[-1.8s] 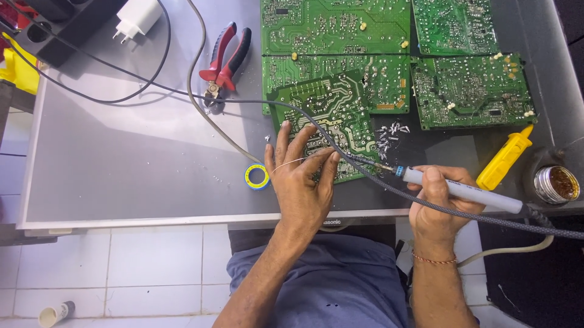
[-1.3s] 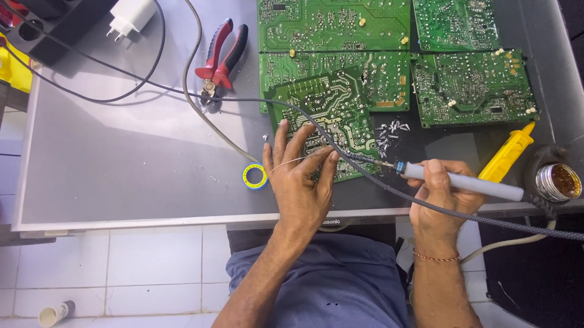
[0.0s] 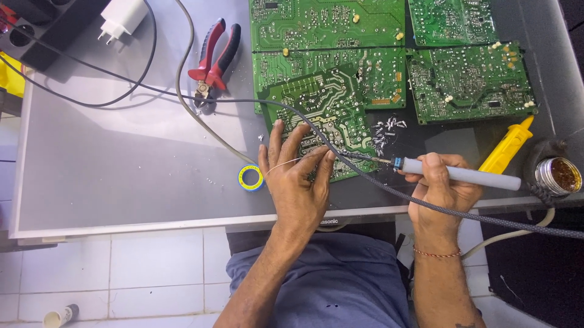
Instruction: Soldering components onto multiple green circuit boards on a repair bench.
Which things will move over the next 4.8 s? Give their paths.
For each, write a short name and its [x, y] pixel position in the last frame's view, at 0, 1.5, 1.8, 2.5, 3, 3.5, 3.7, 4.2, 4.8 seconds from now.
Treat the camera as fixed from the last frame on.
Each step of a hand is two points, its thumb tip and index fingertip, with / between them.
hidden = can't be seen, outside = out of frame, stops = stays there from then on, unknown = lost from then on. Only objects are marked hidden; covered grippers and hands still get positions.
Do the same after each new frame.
thin solder wire: [296, 159] [293, 160] [293, 160] [295, 160] [295, 160] [295, 159] [293, 161] [280, 170] [278, 169]
left hand: [331, 153]/[331, 150] [330, 155]/[328, 151] [330, 155]/[328, 150] [331, 154]/[330, 150] [332, 153]/[330, 150] [331, 153]/[330, 150] [331, 154]/[330, 152] [310, 160]/[312, 153] [306, 159]/[307, 151]

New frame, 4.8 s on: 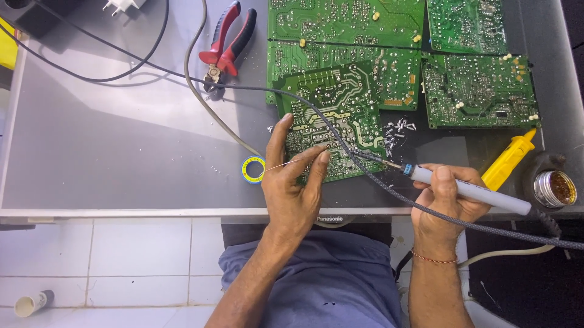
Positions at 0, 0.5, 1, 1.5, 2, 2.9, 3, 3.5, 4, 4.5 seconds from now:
grey soldering iron: [448, 183] [459, 180] [458, 180] [456, 178] [452, 173] [458, 177] stops
thin solder wire: [293, 162] [269, 148] [245, 153] [216, 168] [222, 166] [236, 158] [243, 164] [261, 160] [271, 145] [283, 140]
yellow and blue solder spool: [255, 169] [239, 167] [233, 163] stops
left hand: [323, 154]/[325, 145] [302, 142]/[306, 138] [275, 148]/[280, 144] [243, 167]/[242, 166] [251, 167]/[239, 161] [264, 159]/[256, 158] [271, 161]/[267, 157] [285, 163]/[279, 151] [298, 149]/[292, 152] [314, 144]/[305, 146]
right hand: [442, 169]/[439, 174] [459, 171]/[453, 174] [457, 172]/[449, 175] [456, 169]/[446, 170] [447, 166]/[442, 167] [453, 168]/[446, 167] [453, 168]/[447, 167] [453, 168]/[447, 167] [455, 168]/[447, 167] [450, 171]/[445, 170]

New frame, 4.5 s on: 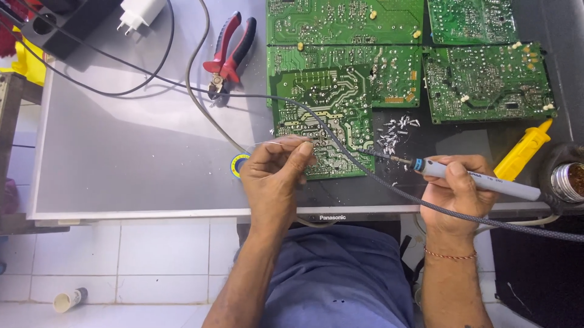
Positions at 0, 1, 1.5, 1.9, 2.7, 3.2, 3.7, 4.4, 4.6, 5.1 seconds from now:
thin solder wire: [278, 143] [293, 152] stops
left hand: [308, 146]/[299, 148] [323, 146]/[330, 145] [322, 144]/[328, 143] [319, 144]/[326, 144] [323, 143]/[329, 142] stops

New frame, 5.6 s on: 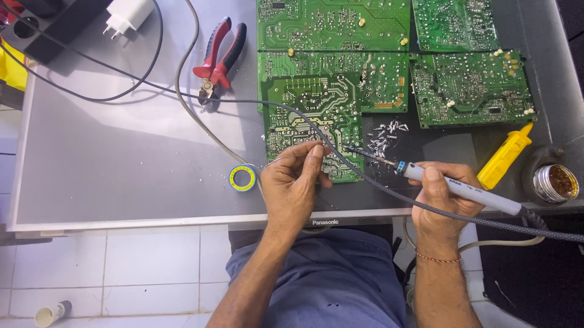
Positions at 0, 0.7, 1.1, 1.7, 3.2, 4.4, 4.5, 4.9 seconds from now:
left hand: [319, 149]/[325, 151] [320, 148]/[327, 152] [320, 149]/[328, 151] [321, 149]/[330, 154] [325, 142]/[331, 143] stops

